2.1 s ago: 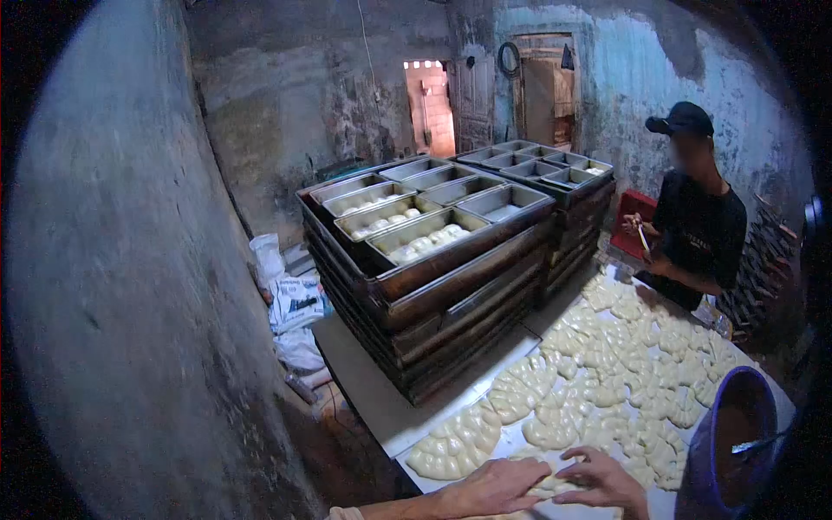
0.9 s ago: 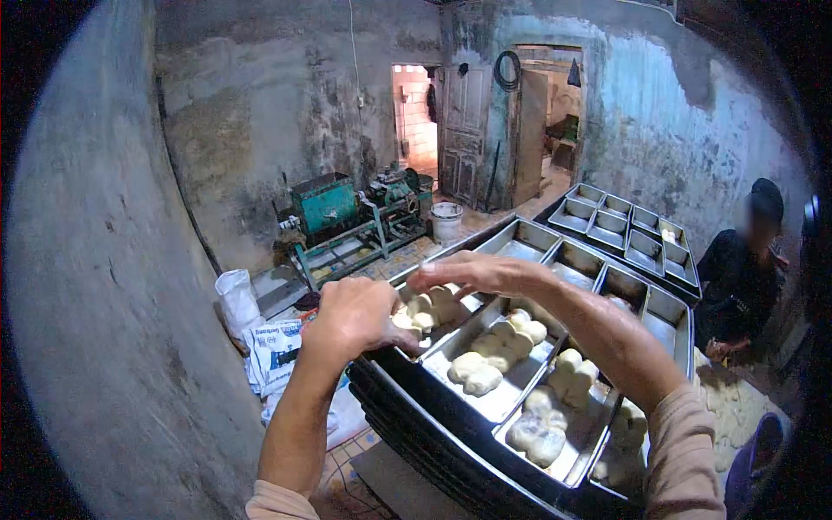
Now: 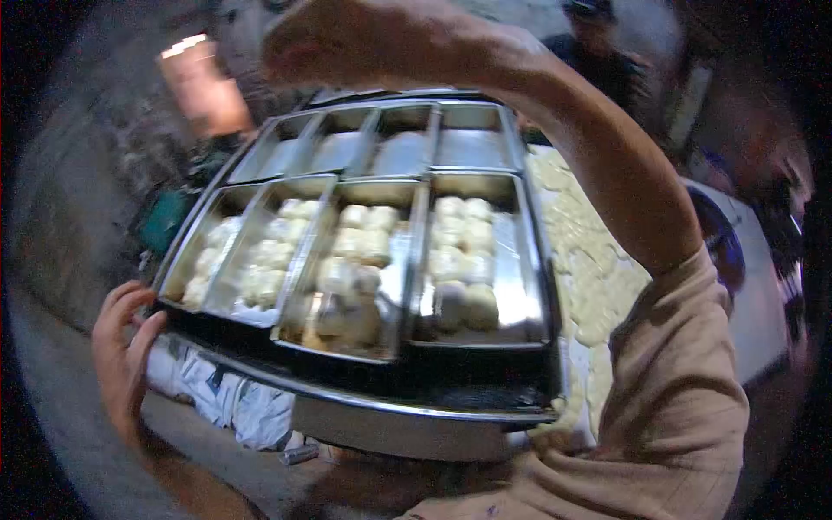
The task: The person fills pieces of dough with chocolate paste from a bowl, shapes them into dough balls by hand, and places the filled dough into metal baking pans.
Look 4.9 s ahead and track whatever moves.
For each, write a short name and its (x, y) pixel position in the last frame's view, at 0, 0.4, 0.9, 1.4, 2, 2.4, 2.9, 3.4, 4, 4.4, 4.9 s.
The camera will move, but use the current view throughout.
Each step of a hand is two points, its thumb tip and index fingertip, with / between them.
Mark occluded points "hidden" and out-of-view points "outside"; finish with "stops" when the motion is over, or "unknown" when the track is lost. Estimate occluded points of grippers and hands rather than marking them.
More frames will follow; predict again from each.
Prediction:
pale dough piece: hidden hidden (621, 355) (630, 352) (630, 357) (617, 361) (627, 363) (641, 347) (636, 352) (682, 322) (671, 348)

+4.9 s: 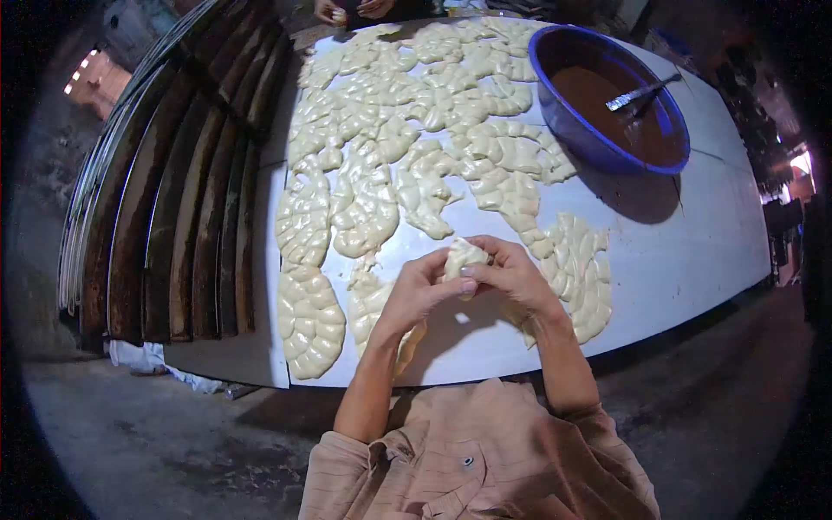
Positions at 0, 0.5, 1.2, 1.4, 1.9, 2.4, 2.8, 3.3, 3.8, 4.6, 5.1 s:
pale dough piece: (463, 261) (468, 270) (478, 270) (478, 274) (485, 285) (554, 272) (524, 271) (588, 235) (609, 129) (592, 146) (493, 219)
left hand: (469, 287)/(460, 250) (465, 288)/(436, 253) (472, 285)/(460, 275) (474, 291)/(460, 269) (461, 301)/(466, 289) (468, 319)/(459, 282) (522, 268)/(517, 252) (621, 238)/(591, 179) (559, 224)/(549, 203) (569, 185)/(573, 181) (474, 222)/(477, 217)
right hand: (468, 267)/(458, 244) (482, 274)/(475, 259) (482, 283)/(479, 257) (481, 279)/(479, 271) (479, 299)/(477, 293) (570, 271)/(553, 256) (535, 266)/(526, 253) (605, 230)/(606, 212) (615, 126)/(613, 124) (604, 117)/(598, 118) (504, 239)/(503, 203)

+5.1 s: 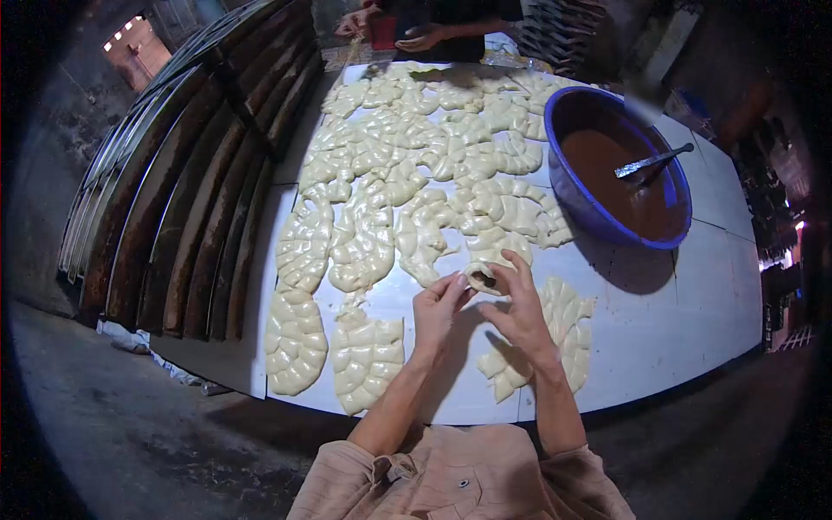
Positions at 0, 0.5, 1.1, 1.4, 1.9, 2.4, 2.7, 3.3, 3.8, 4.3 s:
pale dough piece: (482, 277) (466, 297) (475, 312) stops
pale dough piece: (429, 350) (429, 350) (429, 349) (428, 349) (428, 348) (459, 341) (447, 331) (508, 328) (488, 325) (536, 325)
left hand: (462, 278)/(467, 274) (461, 277)/(467, 275) (469, 313)/(480, 298) (457, 304)/(461, 294) (370, 330)/(363, 310) (431, 342)/(436, 338) (437, 337)/(436, 329) (439, 319)/(443, 293) (489, 335)/(489, 326) (554, 336)/(536, 277)
right hand: (486, 301)/(491, 266) (466, 310)/(465, 296) (476, 301)/(485, 298) (466, 321)/(473, 302) (431, 359)/(437, 336) (459, 331)/(448, 328) (442, 338)/(443, 323) (515, 330)/(507, 314) (495, 324)/(491, 317) (552, 322)/(552, 302)

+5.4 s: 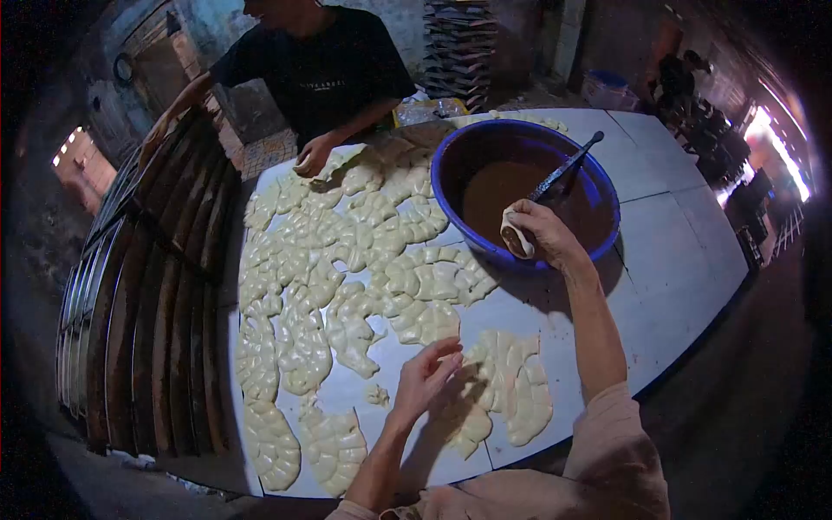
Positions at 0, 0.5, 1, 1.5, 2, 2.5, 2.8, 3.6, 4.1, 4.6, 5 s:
pale dough piece: (413, 387) (413, 387) (413, 387) (413, 387) (413, 387) (409, 388) (407, 388) (202, 376) (40, 334) (64, 354) (63, 358)
pale dough piece: (516, 235) (409, 340) (381, 350) (380, 357) (394, 365) (397, 382) (394, 380) (174, 366) (33, 335) (58, 351) (57, 355)
left hand: (457, 356)/(456, 339) (393, 336)/(403, 331) (379, 350)/(383, 339) (382, 363)/(383, 349) (396, 370)/(398, 357) (374, 365)/(373, 351) (330, 409)/(316, 389) (83, 465)/(73, 448) (48, 358)/(50, 354) (66, 372)/(66, 365) (61, 368)/(61, 361)
right hand: (508, 220)/(505, 224) (415, 336)/(417, 323) (388, 358)/(385, 347) (391, 371)/(384, 351) (398, 354)/(402, 354) (407, 381)/(403, 367) (401, 394)/(393, 371) (193, 407)/(174, 326) (41, 341)/(38, 320) (67, 354)/(63, 351) (67, 356)/(62, 350)

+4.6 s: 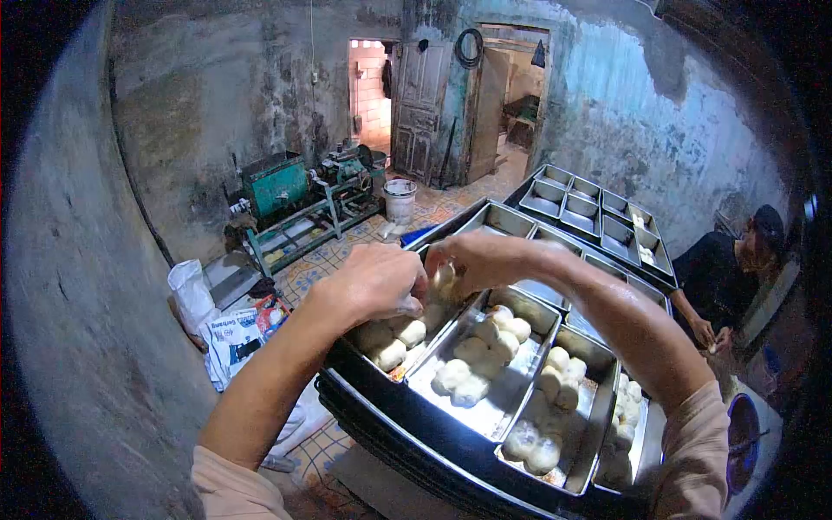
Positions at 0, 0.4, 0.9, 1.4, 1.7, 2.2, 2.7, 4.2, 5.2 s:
left hand: (414, 311)/(413, 296) (414, 297)/(409, 281) (410, 280)/(432, 263) (422, 284)/(426, 271) (436, 265)/(442, 229) outside outside outside outside
right hand: (456, 299)/(429, 276) (446, 298)/(416, 266) (456, 259)/(455, 254) (502, 249)/(483, 244) (717, 327)/(714, 318) (668, 511)/(668, 504) outside outside outside

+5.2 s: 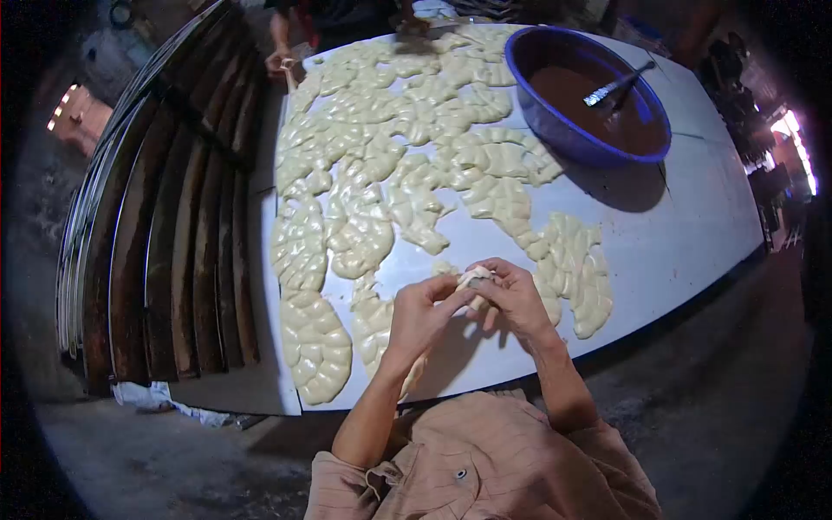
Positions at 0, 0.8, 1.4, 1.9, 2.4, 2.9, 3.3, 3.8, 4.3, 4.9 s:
pale dough piece: (476, 281) (608, 132) (576, 132) (547, 192) (436, 247) (444, 266) (463, 291) (454, 301) stops
pale dough piece: hidden hidden hidden hidden hidden hidden hidden (409, 332) (410, 335) (440, 343)
left hand: (467, 290)/(464, 275) (541, 246)/(524, 213) (502, 263)/(496, 247) (522, 202)/(535, 200) (434, 253)/(433, 241) (438, 272)/(444, 260) (449, 283)/(458, 279) (357, 310)/(347, 293) (395, 340)/(394, 328) (394, 348)/(387, 322)
right hand: (477, 285)/(468, 276) (614, 126)/(607, 124) (577, 138)/(575, 139) (552, 158)/(543, 159) (444, 267)/(440, 249) (451, 285)/(453, 261) (461, 285)/(468, 272) (449, 317)/(451, 296) (409, 334)/(413, 322) (443, 335)/(446, 325)

